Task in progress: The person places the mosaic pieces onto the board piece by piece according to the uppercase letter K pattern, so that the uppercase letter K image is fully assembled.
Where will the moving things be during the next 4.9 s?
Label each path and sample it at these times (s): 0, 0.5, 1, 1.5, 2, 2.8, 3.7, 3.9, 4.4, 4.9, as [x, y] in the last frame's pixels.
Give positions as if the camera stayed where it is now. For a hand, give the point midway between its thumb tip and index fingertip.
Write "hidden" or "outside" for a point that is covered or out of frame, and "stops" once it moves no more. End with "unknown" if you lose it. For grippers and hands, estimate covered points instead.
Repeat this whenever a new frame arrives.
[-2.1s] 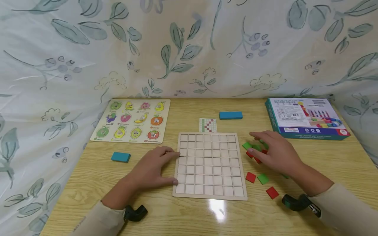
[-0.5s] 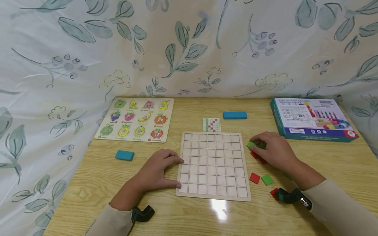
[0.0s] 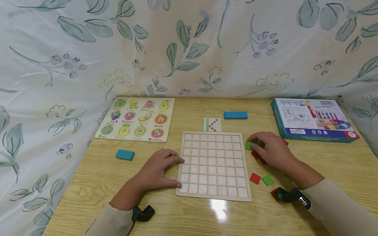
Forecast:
green square mosaic tile: [249, 146] [248, 144] [243, 141] [233, 140] [222, 138] [201, 135] [195, 137] stops
right hand: [251, 144] [251, 141] [245, 138] [235, 135] [222, 133] [201, 132] [195, 133] [195, 136] stops

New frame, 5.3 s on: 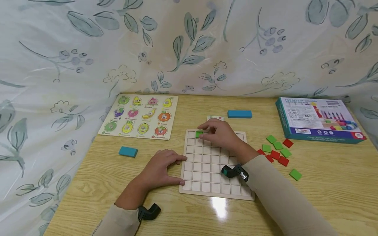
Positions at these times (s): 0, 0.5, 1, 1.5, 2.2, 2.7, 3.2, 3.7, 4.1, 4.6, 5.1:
green square mosaic tile: [266, 148] [266, 148] [266, 148] [266, 148] [266, 148] [266, 148] [266, 148] [265, 148] [264, 147] [252, 143] [236, 139]
right hand: [200, 133] [202, 135] [213, 138] [228, 144] [258, 148] [268, 147] [266, 148] [267, 146] [266, 143] [254, 139] [238, 136]

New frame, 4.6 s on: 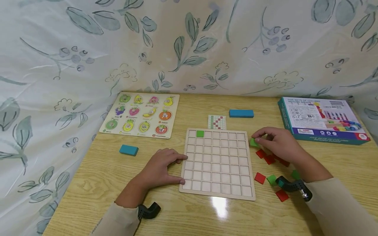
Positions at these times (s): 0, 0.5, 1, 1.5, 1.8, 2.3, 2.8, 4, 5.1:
green square mosaic tile: [254, 143] [238, 139] [223, 140] [214, 141] [209, 141] [201, 141] stops
right hand: [256, 139] [239, 135] [224, 136] [215, 137] [210, 137] [201, 138] [199, 137] [199, 142] [211, 150]

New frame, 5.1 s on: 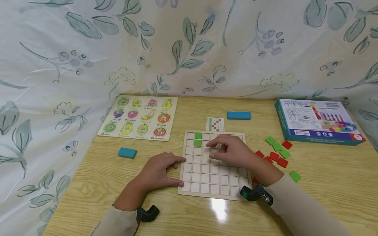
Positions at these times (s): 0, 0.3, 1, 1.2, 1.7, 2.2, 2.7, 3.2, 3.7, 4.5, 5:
green square mosaic tile: [295, 176] [295, 176] [295, 176] [295, 176] [295, 176] [295, 176] [295, 175] [294, 177] [292, 178] [275, 166] [257, 159]
right hand: [210, 152] [218, 155] [245, 161] [255, 164] [276, 164] [295, 172] [295, 174] [295, 175] [295, 173] [276, 162] [259, 155]

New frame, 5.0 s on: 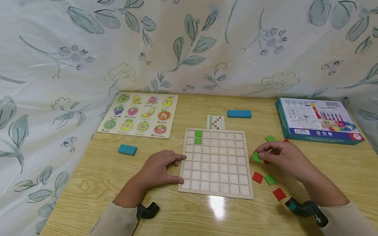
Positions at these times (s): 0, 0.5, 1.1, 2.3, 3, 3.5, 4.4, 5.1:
green square mosaic tile: [258, 157] [238, 155] [215, 150] [198, 148] stops
right hand: [259, 154] [239, 151] [217, 147] [197, 146] [197, 150] [197, 150] [199, 150] [214, 156]

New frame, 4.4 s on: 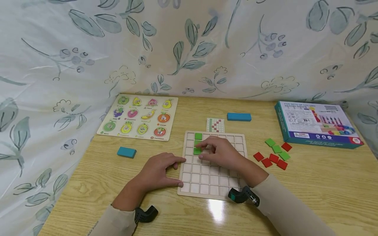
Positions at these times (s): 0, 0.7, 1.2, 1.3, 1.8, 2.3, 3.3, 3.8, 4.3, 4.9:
green square mosaic tile: [271, 181] [271, 181] [271, 181] [271, 181] [271, 181] [271, 181] [271, 183] [271, 180] [263, 174] [243, 165]
right hand: [199, 153] [214, 158] [232, 165] [238, 166] [263, 176] [270, 180] [274, 180] [274, 178] [266, 170] [246, 161]

